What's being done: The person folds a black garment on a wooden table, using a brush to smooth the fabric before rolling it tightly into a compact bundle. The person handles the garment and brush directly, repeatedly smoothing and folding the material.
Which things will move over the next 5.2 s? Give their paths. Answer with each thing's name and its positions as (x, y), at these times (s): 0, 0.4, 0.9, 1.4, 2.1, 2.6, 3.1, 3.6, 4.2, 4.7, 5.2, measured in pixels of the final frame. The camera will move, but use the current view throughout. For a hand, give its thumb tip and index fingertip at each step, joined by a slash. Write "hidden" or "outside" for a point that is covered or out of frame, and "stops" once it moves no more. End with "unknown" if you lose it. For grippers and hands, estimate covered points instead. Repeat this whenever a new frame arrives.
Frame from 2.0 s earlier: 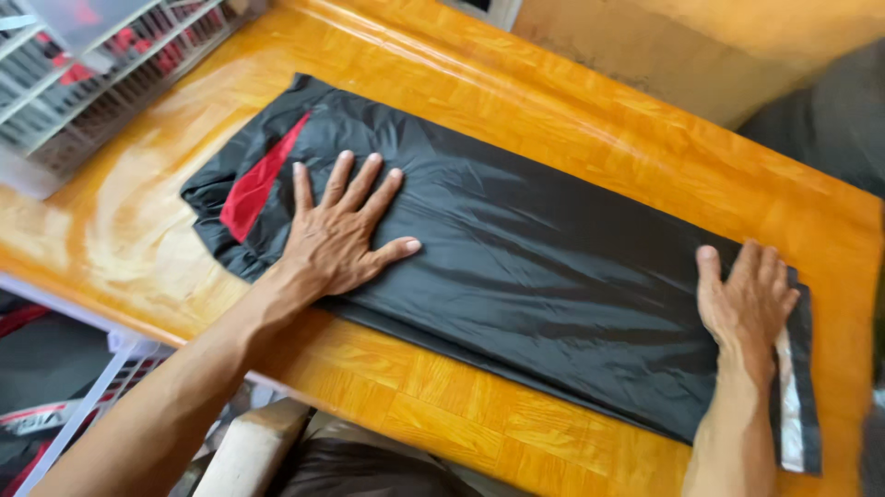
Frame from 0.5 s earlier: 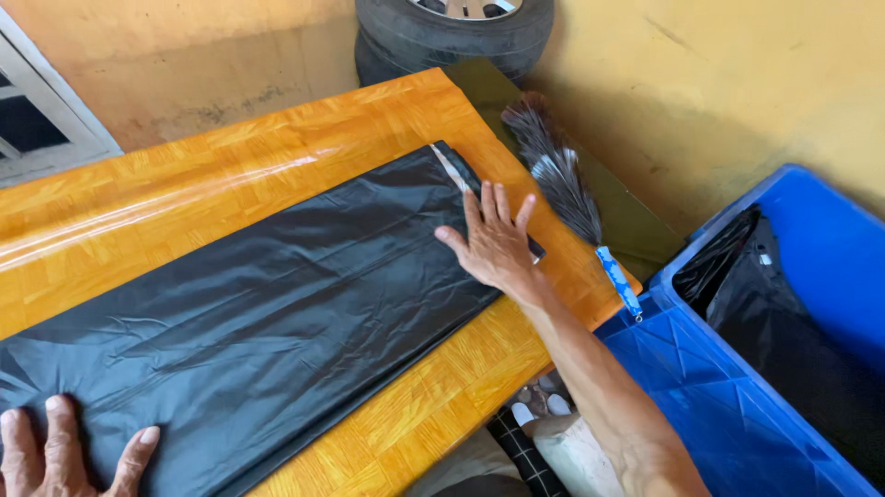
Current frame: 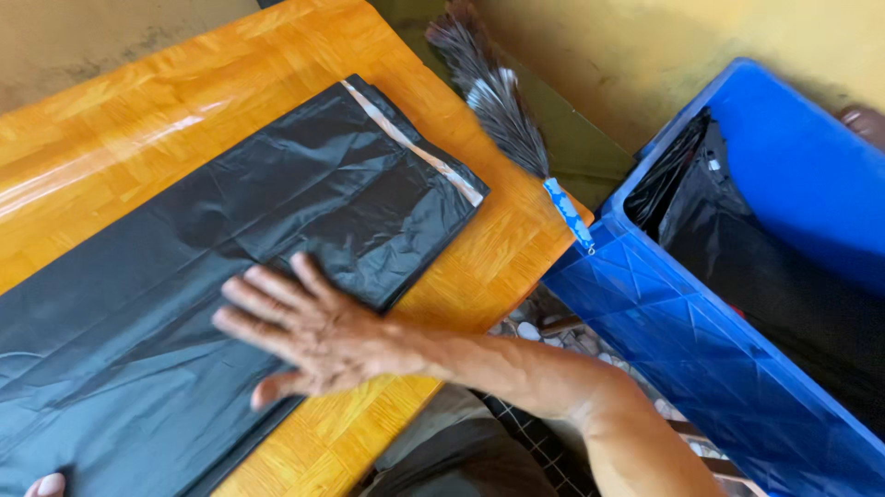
black garment with red panel: (131, 352) (122, 347) (110, 400) (161, 372) (165, 364) (156, 364) (96, 406) outside outside (61, 417) (68, 407)
right hand: (262, 408)/(217, 315) (413, 199)/(401, 158) (33, 486)/outside outside outside outside outside outside outside outside outside

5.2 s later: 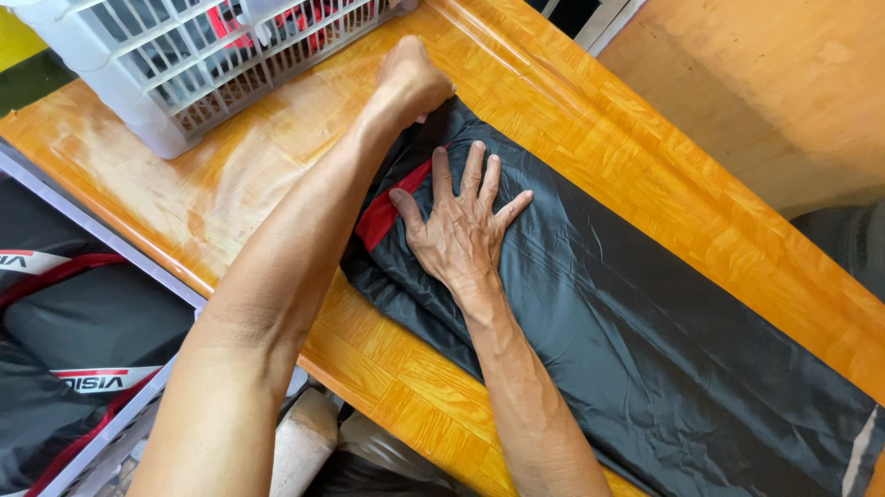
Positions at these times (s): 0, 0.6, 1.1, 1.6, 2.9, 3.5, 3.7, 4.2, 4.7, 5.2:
black garment with red panel: (581, 297) (581, 301) (577, 306) (566, 309) (560, 304) (594, 336) (587, 334) (581, 332) (578, 360) (577, 355)
left hand: (443, 98)/(435, 100) (445, 93)/(442, 73) (512, 156)/(502, 157) (522, 196)/(515, 152) (531, 307)/(535, 290) (554, 339)/(540, 291) (545, 345)/(541, 303) (554, 359)/(543, 304) (535, 367)/(524, 320) (583, 441)/(589, 403)
right hand: (395, 202)/(441, 157) (397, 204)/(442, 157) (411, 213)/(443, 170) (465, 235)/(491, 185) (772, 477)/(806, 474) (618, 276)/(649, 231) (583, 248)/(600, 213) (600, 300)/(610, 287) (554, 374)/(554, 352) (622, 389)/(612, 355)

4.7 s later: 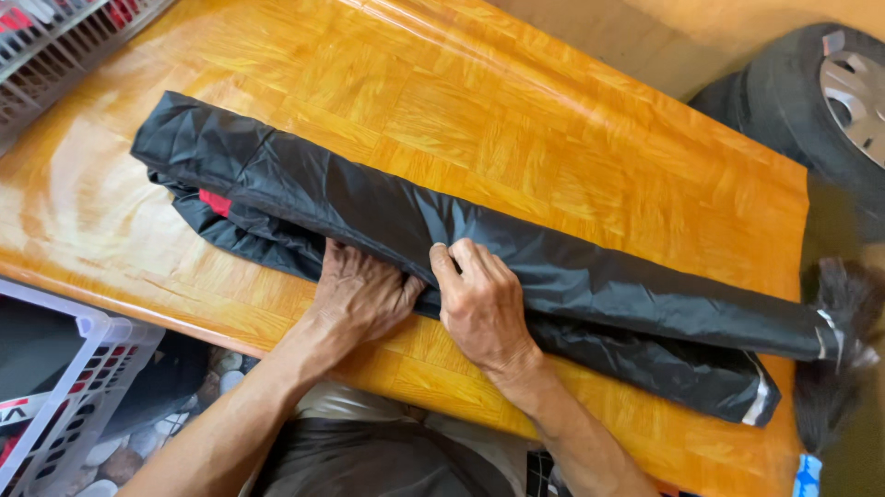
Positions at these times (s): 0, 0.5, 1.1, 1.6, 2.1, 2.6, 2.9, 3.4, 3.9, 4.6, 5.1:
left hand: (433, 280)/(419, 244) (490, 332)/(489, 297) (498, 339)/(478, 332) (379, 291)/(323, 306) (312, 230)/(283, 196) (299, 236)/(272, 200) (293, 227)/(267, 198) (195, 194)/(125, 146) (440, 271)/(432, 219) (411, 254)/(413, 209) (386, 233)/(343, 164)
right hand: (450, 281)/(440, 258) (509, 273)/(490, 244) (499, 316)/(481, 278) (501, 320)/(481, 277) (499, 318)/(478, 277) (466, 306)/(475, 282) (426, 292)/(452, 225) (421, 293)/(449, 227) (427, 287)/(446, 228) (423, 252)/(424, 222) (395, 253)/(407, 201)

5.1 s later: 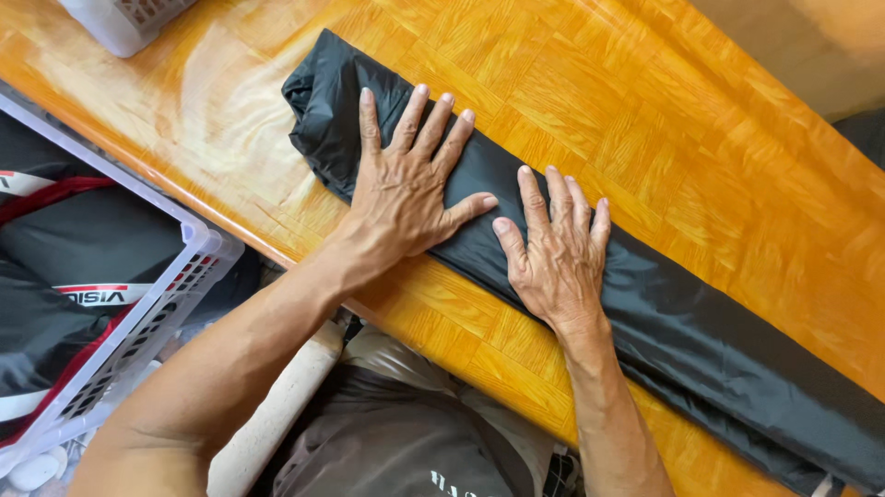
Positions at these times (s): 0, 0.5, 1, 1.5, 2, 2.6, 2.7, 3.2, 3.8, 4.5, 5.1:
black garment with red panel: (560, 262) (560, 264) (557, 257) (552, 256) (546, 255) (571, 267) (583, 276) (608, 286) (573, 273) (601, 282) (584, 271)
left hand: (499, 208)/(469, 124) (457, 166)/(451, 111) (459, 171)/(438, 96) (440, 154)/(374, 61) (475, 216)/(483, 143) (593, 297)/(614, 228) (600, 322)/(632, 243) (583, 354)/(634, 280) (565, 355)/(621, 292) (577, 341)/(620, 286) (664, 320)/(628, 288)
right hand: (500, 230)/(525, 178) (445, 216)/(467, 152) (426, 229)/(459, 152) (424, 230)/(460, 152) (428, 230)/(474, 152) (547, 285)/(599, 227) (542, 284)/(601, 227) (644, 426)/(671, 405) (722, 415)/(726, 432) (760, 424)/(753, 426) (753, 429)/(733, 440)

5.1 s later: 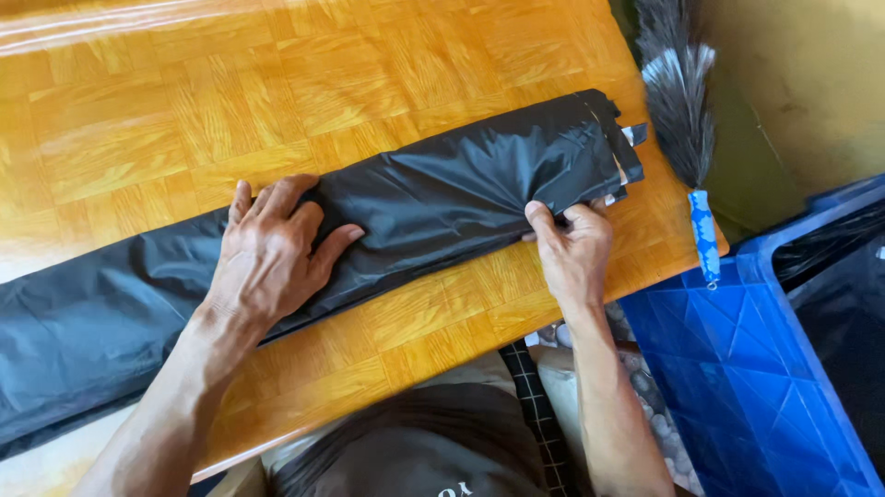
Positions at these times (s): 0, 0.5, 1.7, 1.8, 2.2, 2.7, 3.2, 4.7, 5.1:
black garment with red panel: (263, 269) (260, 270) (285, 254) (288, 260) (330, 244) (344, 237) (332, 244) (227, 287) (201, 301)
left hand: (355, 236)/(309, 241) (378, 278)/(378, 208) (470, 240)/(467, 169) (484, 239)/(482, 165) (485, 248)/(488, 168) (489, 245)/(494, 173) (490, 251)/(493, 174) (425, 252)/(386, 170) (359, 258)/(310, 188)
right hand: (534, 213)/(534, 233) (550, 188)/(620, 161) (495, 172)/(527, 116) (502, 168)/(527, 117) (441, 187)/(458, 124) (511, 148)/(547, 101) (505, 160)/(527, 109) (441, 175)/(455, 117) (420, 179)/(444, 117)

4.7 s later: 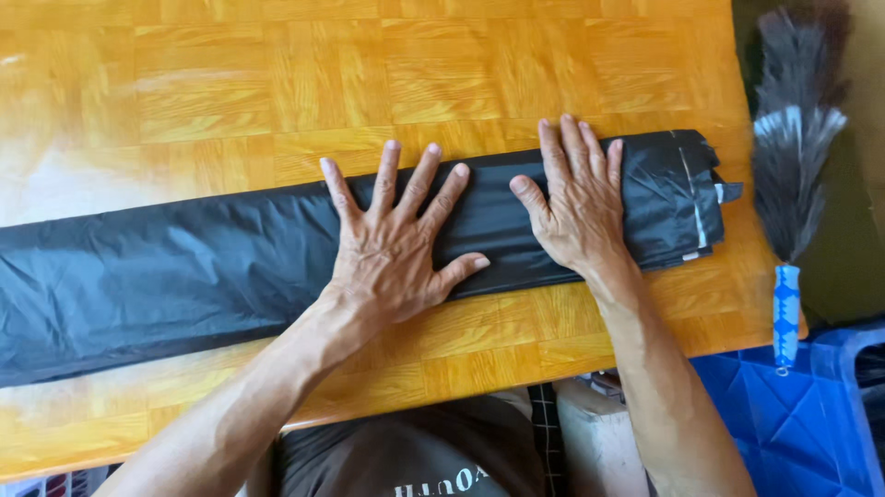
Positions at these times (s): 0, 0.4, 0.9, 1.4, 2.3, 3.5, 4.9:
black garment with red panel: (283, 260) (256, 268) (299, 258) (332, 246) (302, 263) (229, 274) (291, 262)
left hand: (489, 268)/(468, 175) (422, 261)/(388, 178) (422, 266)/(390, 181) (432, 279)/(392, 184) (414, 278)/(390, 179) (311, 302)/(240, 198) unknown
right hand: (518, 189)/(545, 131) (499, 190)/(536, 129) (438, 222)/(476, 138) (401, 265)/(421, 169) (359, 239)/(371, 161) (310, 265)/(347, 164) (586, 202)/(639, 147)

